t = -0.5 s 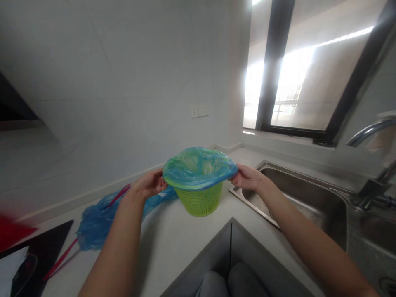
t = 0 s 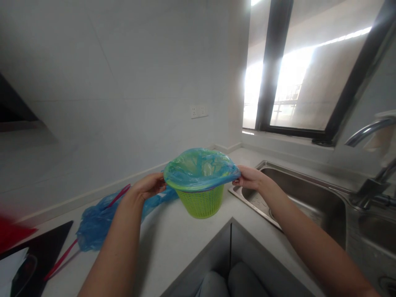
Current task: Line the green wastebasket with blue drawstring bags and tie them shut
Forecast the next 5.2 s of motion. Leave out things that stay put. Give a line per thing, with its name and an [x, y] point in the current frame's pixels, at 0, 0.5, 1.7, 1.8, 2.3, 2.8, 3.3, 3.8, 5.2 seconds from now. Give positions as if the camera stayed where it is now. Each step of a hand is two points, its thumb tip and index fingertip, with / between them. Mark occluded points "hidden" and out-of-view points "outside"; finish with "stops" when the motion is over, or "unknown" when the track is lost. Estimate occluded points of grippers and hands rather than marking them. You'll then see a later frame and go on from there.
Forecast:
right hand: [227, 170]/[231, 170] [230, 164]/[229, 173] [233, 161]/[232, 160] [233, 161]/[232, 161] [230, 159]/[229, 158] [224, 159]/[224, 155] [225, 159]/[227, 155] [219, 157]/[219, 152] [229, 172]/[229, 174]

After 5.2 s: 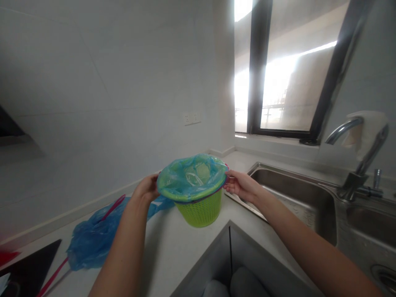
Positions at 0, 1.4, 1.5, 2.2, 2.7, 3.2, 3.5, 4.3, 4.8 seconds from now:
left hand: [165, 174]/[165, 173] [158, 173]/[157, 169] [152, 183]/[154, 180] [171, 199]/[172, 198] [165, 191]/[161, 195] [161, 190]/[160, 195] [171, 190]/[171, 194] [168, 187]/[163, 197] [157, 182]/[157, 185]
right hand: [224, 175]/[224, 177] [226, 157]/[226, 159] [225, 158]/[224, 158] [213, 165]/[214, 165] [212, 161]/[211, 162] [214, 160]/[216, 160] [217, 161]/[214, 158] [223, 163]/[220, 152] [221, 168]/[223, 155]

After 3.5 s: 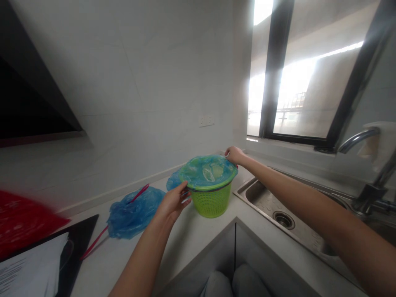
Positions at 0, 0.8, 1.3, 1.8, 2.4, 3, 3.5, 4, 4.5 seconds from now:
blue drawstring bag: [209, 172] [206, 173] [202, 171] [202, 171] [203, 171] [200, 175] [206, 171] [208, 173] [205, 170]
left hand: [187, 182]/[187, 186] [185, 180]/[181, 188] [176, 175]/[176, 177] [175, 173]/[175, 175] [175, 176]/[175, 180] [179, 171]/[178, 177] [183, 172]/[184, 170] unknown
right hand: [228, 161]/[225, 158] [234, 163]/[231, 153] [232, 168]/[234, 156] [224, 172]/[229, 158] [223, 165]/[224, 157] [214, 156]/[218, 152] [223, 152]/[221, 144] [215, 150]/[208, 140] [218, 143]/[213, 136]

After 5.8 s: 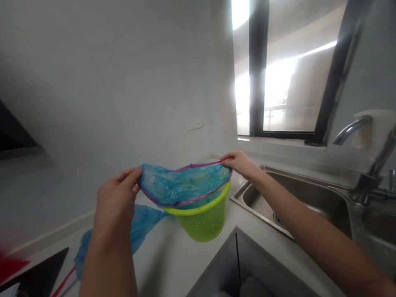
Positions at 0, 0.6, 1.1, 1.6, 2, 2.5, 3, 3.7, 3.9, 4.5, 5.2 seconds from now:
blue drawstring bag: [184, 184] [177, 178] [188, 178] [182, 181] [185, 177] [190, 179] [191, 178] [192, 179] [190, 178] [191, 184] [190, 197]
left hand: [146, 171]/[140, 170] [117, 174]/[111, 168] [140, 180]/[140, 174] unknown
right hand: [223, 164]/[220, 163] [230, 155]/[231, 153] [232, 154]/[234, 158] [231, 151]/[229, 156] [233, 152]/[224, 148] [240, 148]/[237, 142] [241, 149]/[243, 147] [229, 148]/[231, 145] [226, 146]/[229, 145] [217, 139]/[218, 139] [178, 170]/[182, 183]

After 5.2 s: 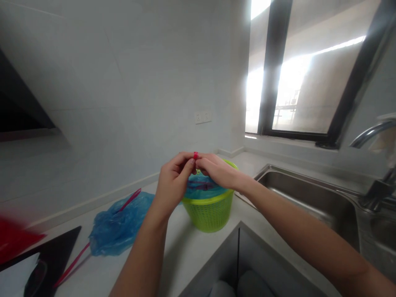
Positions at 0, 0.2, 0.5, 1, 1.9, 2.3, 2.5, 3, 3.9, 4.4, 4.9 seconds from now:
blue drawstring bag: [203, 186] [203, 187] [203, 185] [205, 184] [205, 183] [203, 178] [201, 177] [201, 177] [206, 184] [208, 183] [206, 177]
left hand: [198, 160]/[198, 161] [200, 162]/[195, 158] [200, 162]/[193, 161] [198, 163]/[199, 162] [201, 166]/[200, 169] [181, 159]/[179, 157] [167, 161]/[164, 157] [165, 158]/[162, 156] [201, 172]/[203, 172] [203, 167]/[205, 168] [180, 170]/[190, 162]
right hand: [193, 160]/[195, 173] [187, 160]/[196, 174] [193, 153]/[205, 170] [196, 149]/[201, 155] [212, 167]/[210, 175] [228, 159]/[233, 172] [239, 159]/[246, 170] [246, 152]/[253, 166] [241, 161]/[239, 181] [212, 174]/[215, 178] [229, 157]/[230, 163]

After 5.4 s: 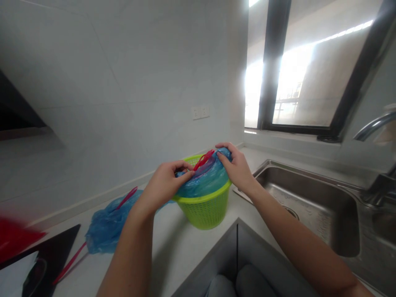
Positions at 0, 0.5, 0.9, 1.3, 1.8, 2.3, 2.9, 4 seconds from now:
left hand: [195, 172]/[194, 174] [181, 158]/[181, 159] [183, 158]/[183, 159] [185, 159]/[182, 154] [192, 164]/[192, 167] [193, 160]/[195, 164] [194, 168]/[192, 163] [189, 161]/[186, 172]
right hand: [219, 154]/[216, 148] [208, 165]/[215, 175] [209, 165]/[213, 172] [211, 165]/[209, 166] [213, 163]/[212, 154] [210, 165]/[209, 168] [218, 159]/[218, 161] [217, 161]/[216, 163]

